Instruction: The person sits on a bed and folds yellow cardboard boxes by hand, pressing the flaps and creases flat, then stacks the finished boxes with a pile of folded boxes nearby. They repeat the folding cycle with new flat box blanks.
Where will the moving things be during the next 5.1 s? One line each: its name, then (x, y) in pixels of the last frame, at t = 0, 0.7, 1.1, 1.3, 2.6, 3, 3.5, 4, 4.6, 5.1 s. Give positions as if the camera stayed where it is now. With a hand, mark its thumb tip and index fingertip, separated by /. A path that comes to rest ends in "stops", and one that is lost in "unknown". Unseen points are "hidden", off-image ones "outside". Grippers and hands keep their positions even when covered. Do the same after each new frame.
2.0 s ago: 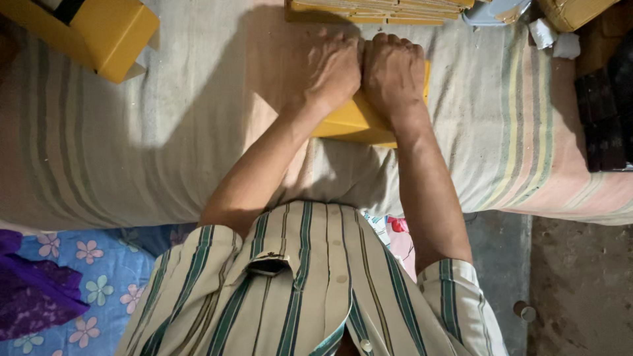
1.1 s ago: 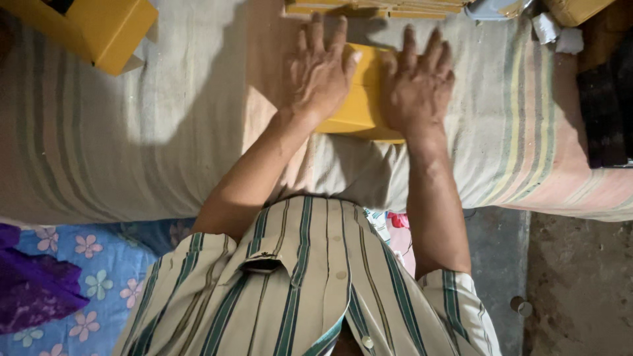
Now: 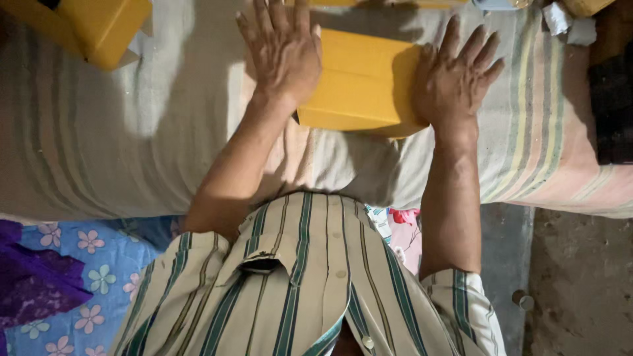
left hand: (317, 35)/outside (357, 48)/outside (360, 41)/(364, 29) (337, 35)/(331, 36) (361, 122)/(351, 69) (336, 111)/(354, 73) (330, 121)/(329, 79) (333, 82)/(320, 73) (322, 65)/(319, 44) (314, 63)/(322, 54)
right hand: (425, 48)/(456, 17) (372, 52)/(399, 14) (372, 47)/(376, 36) (401, 43)/(405, 45) (353, 108)/(375, 63) (347, 112)/(366, 70) (361, 122)/(394, 95) (403, 88)/(420, 73) (422, 81)/(421, 70) (448, 77)/(427, 75)

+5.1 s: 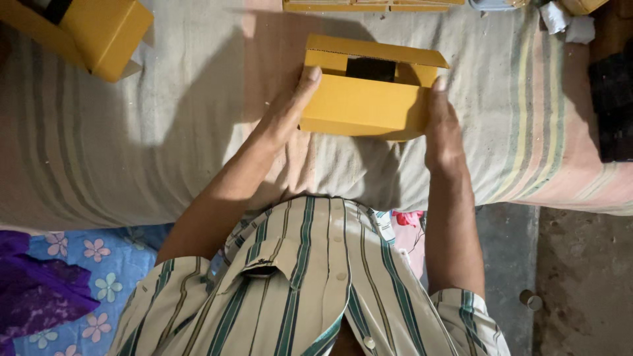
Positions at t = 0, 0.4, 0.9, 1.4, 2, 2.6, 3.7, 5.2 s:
yellow cardboard box: (370, 87) (371, 88) (369, 91) (357, 71) (359, 71) (357, 69) (356, 71) (361, 109)
left hand: (313, 69)/(320, 59) (327, 62)/(317, 32) (324, 75)/(326, 75) (329, 141)/(312, 67) (326, 112)/(317, 67) (322, 104)/(320, 62) (316, 81)/(320, 71) (332, 110)/(309, 63)
right hand: (447, 79)/(426, 77) (431, 70)/(442, 39) (423, 82)/(416, 77) (403, 125)/(414, 74) (446, 109)/(415, 93) (403, 71)/(410, 61) (405, 89)/(411, 60) (399, 99)/(422, 70)

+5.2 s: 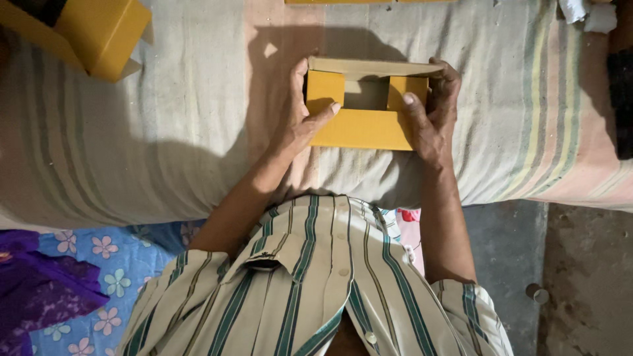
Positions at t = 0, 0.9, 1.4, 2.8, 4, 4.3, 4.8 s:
left hand: (336, 106)/(312, 58) (279, 96)/(281, 49) (287, 103)/(303, 55) (352, 71)/(333, 36) (337, 74)/(315, 33) (329, 71)/(306, 26) (328, 84)/(308, 43)
right hand: (406, 95)/(430, 64) (292, 91)/(307, 47) (379, 80)/(414, 44) (415, 89)/(437, 64) (390, 77)/(422, 47) (407, 78)/(440, 46) (403, 86)/(437, 54)

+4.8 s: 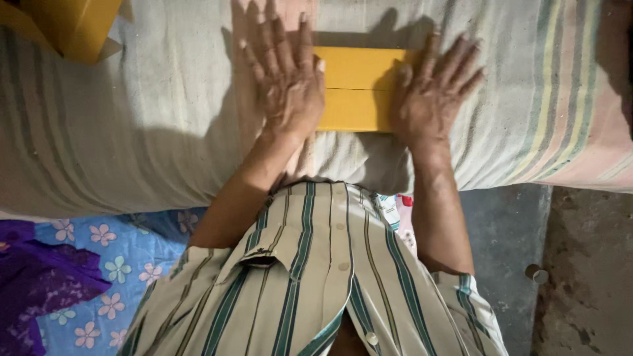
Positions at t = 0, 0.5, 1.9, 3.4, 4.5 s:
left hand: (325, 63)/(302, 18) (349, 52)/(348, 42) (347, 50)/(349, 45) (321, 133)/(324, 66) (339, 135)/(346, 73)
right hand: (405, 63)/(442, 27) (359, 53)/(367, 43) (374, 44)/(380, 43) (360, 134)/(398, 52) (346, 124)/(377, 62)

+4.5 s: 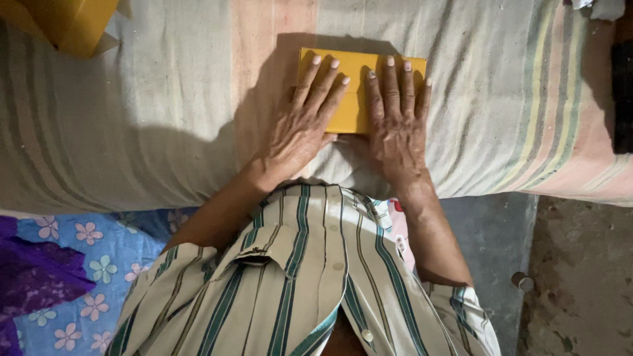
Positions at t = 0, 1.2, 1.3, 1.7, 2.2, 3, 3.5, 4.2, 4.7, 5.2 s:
yellow cardboard box: (361, 92) (358, 92) (359, 92) (358, 91) (359, 92) (352, 93) (362, 90) (359, 91) (373, 84) hidden
left hand: (334, 139)/(344, 78) (349, 83)/(342, 42) (332, 79)/(326, 39) (350, 65)/(335, 23) (350, 57)/(334, 11) (332, 65)/(315, 25) (344, 55)/(341, 46) (340, 80)/(298, 34) (335, 74)/(313, 40) unknown
right hand: (342, 128)/(374, 69) (365, 86)/(393, 45) (380, 86)/(410, 47) (356, 64)/(380, 25) (360, 56)/(385, 19) (373, 68)/(394, 31) (352, 59)/(359, 51) (379, 81)/(398, 44) (416, 124)/(429, 87) (405, 118)/(423, 88)

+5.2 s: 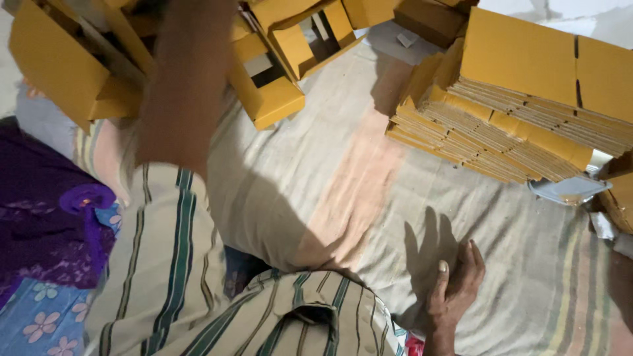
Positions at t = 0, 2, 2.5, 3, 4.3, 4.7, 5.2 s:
yellow cardboard box: (554, 61) hidden (561, 135) (487, 221) (448, 213) (457, 212) (448, 210)
right hand: (446, 261)/(466, 244) (417, 258)/(451, 241) (420, 258)/(455, 244) (459, 270)/(511, 274) (467, 257)/(477, 238) (519, 271)/(506, 234) (490, 259)/(471, 236)

